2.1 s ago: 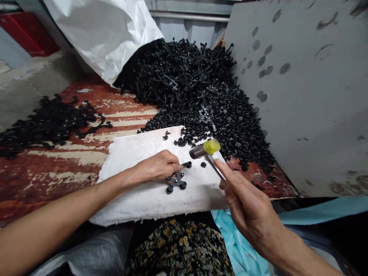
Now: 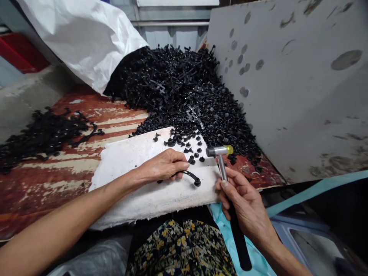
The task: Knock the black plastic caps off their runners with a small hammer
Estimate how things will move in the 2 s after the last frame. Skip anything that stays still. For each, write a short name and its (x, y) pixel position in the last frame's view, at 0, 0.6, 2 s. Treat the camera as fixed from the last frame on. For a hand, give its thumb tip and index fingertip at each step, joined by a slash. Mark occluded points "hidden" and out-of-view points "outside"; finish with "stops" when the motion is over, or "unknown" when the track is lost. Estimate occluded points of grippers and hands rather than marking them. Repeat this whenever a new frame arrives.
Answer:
small hammer with yellow tip: (224, 176) (221, 176) (226, 162)
right hand: (221, 178)/(218, 169) (218, 179)/(216, 170) (230, 178)/(220, 151)

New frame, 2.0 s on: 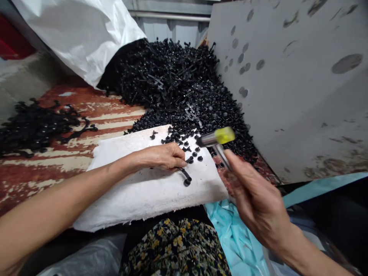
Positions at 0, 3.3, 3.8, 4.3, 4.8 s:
small hammer with yellow tip: (225, 162) hidden hidden (214, 172) (204, 178)
black plastic runner with caps: hidden hidden hidden (131, 137) (177, 185)
left hand: (184, 166)/(174, 170) (149, 89)/(144, 96) (144, 111)/(136, 111) (142, 127)/(140, 128) (187, 168)/(181, 166)

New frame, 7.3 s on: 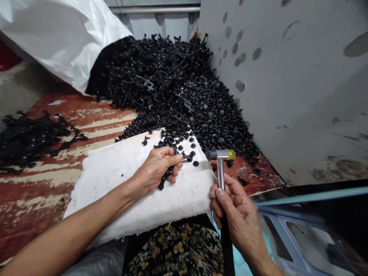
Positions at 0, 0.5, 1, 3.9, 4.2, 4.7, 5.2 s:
small hammer with yellow tip: (221, 182) (221, 182) (222, 175) (222, 177) (218, 173) (224, 164) (209, 166)
black plastic runner with caps: (171, 166) (171, 166) (172, 162) (177, 156) stops
right hand: (216, 184)/(214, 175) (217, 185)/(214, 175) (223, 185)/(220, 159) (224, 186)/(219, 162) (221, 184)/(213, 160) (230, 182)/(222, 155) (222, 181)/(206, 156)

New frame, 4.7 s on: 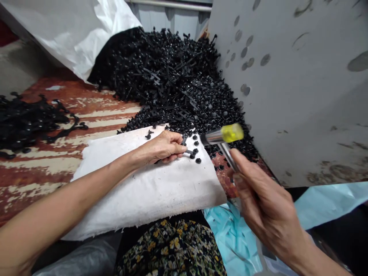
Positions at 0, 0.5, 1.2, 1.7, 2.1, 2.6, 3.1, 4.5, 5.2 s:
small hammer with yellow tip: (230, 160) (214, 162) (231, 177) (231, 176) (231, 177) (229, 176) (234, 168) (231, 169) (216, 157)
black plastic runner with caps: (183, 150) (182, 150) (191, 169) (195, 169) (194, 169) (195, 166) (194, 169) (201, 170) (201, 184)
left hand: (186, 148)/(181, 151) (186, 149)/(181, 151) (198, 166)/(189, 176) (201, 164)/(188, 177) (202, 163)/(188, 175) (201, 164)/(187, 174) (200, 165)/(187, 173) (200, 164)/(192, 175) (210, 174)/(201, 181)
right hand: (234, 178)/(231, 151) (225, 178)/(213, 151) (233, 184)/(228, 165) (234, 183)/(228, 165) (233, 185)/(228, 166) (232, 184)/(226, 165) (238, 180)/(232, 155) (222, 170)/(220, 162) (208, 164)/(210, 158)

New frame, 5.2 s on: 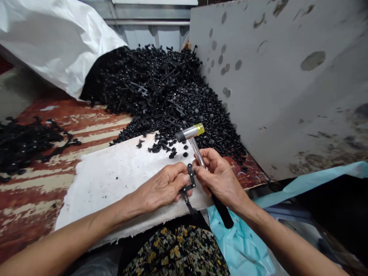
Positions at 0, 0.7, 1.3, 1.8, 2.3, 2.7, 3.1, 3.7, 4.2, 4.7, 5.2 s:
small hammer with yellow tip: (200, 159) (216, 164) (214, 164) (210, 162) (203, 159) (200, 158) (210, 154) (214, 155) (211, 153) (207, 158) (208, 158)
black plastic runner with caps: (187, 188) (180, 164) (180, 164) (179, 164) (176, 165) (175, 165) (175, 166) (192, 164) (177, 155) (171, 148) (172, 143)
left hand: (194, 177)/(188, 185) (182, 154)/(177, 163) (182, 154)/(179, 163) (181, 157)/(178, 164) (178, 156)/(175, 162) (178, 157)/(174, 163) (178, 157)/(174, 163) (190, 159)/(182, 158) (182, 146)/(174, 141) (175, 142)/(172, 136) (173, 139)/(175, 129)
right hand: (193, 167)/(195, 161) (208, 167)/(211, 164) (207, 167)/(208, 164) (213, 168)/(206, 155) (212, 167)/(198, 148) (214, 168)/(198, 146) (217, 166)/(203, 144) (201, 157)/(205, 152) (206, 155)/(206, 155) (202, 159)/(204, 161) (204, 159)/(206, 161)

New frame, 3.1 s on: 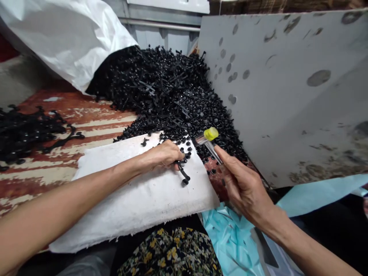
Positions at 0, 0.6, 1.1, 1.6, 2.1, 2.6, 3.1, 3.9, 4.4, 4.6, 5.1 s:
black plastic runner with caps: (180, 166) (199, 166) (183, 156) (178, 148) (179, 144) (182, 155) (183, 150) (183, 150) (170, 154) (173, 154) (167, 163)
left hand: (184, 157)/(179, 163) (198, 161)/(188, 158) (188, 147)/(181, 141) (182, 142)/(180, 137) (179, 140)/(182, 130) (187, 146)/(189, 146) (187, 143)/(185, 143) (185, 143)/(183, 144) (172, 148)/(169, 147) (178, 149)/(173, 148) (168, 157)/(165, 157)
right hand: (223, 169)/(211, 147) (208, 159)/(211, 155) (212, 158)/(211, 158) (208, 161)/(209, 164) stops

